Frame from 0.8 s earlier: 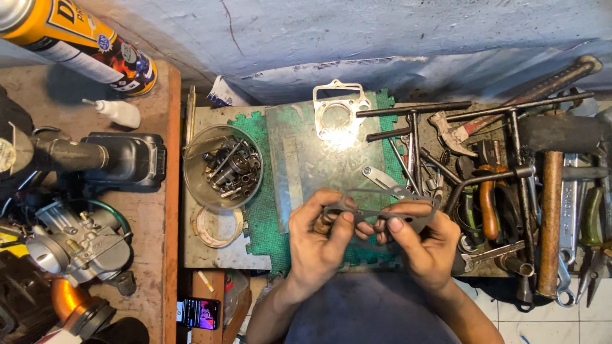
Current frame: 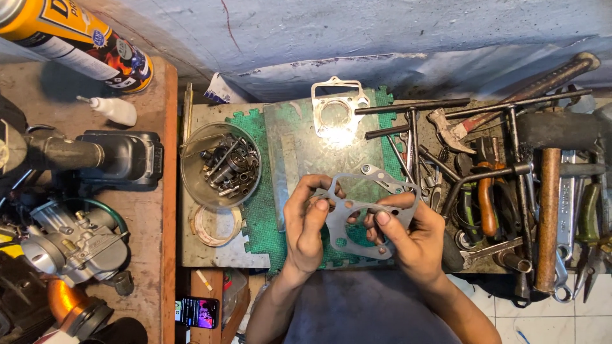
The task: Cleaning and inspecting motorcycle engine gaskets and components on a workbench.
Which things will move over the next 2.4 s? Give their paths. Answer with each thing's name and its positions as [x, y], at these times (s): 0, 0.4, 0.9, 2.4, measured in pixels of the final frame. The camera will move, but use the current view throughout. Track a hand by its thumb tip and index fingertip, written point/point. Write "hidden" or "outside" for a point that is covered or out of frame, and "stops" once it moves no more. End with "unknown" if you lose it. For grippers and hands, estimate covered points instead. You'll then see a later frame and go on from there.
dark gray cylinder base gasket: [368, 212] [369, 216] [385, 207] [360, 192]
left hand: [325, 201]/[334, 186] [342, 206]/[342, 202] [327, 195]/[338, 178] [337, 195]/[336, 199]
right hand: [383, 217]/[381, 208] [381, 218]/[377, 213] [401, 207]/[399, 204] [348, 210]/[379, 159]

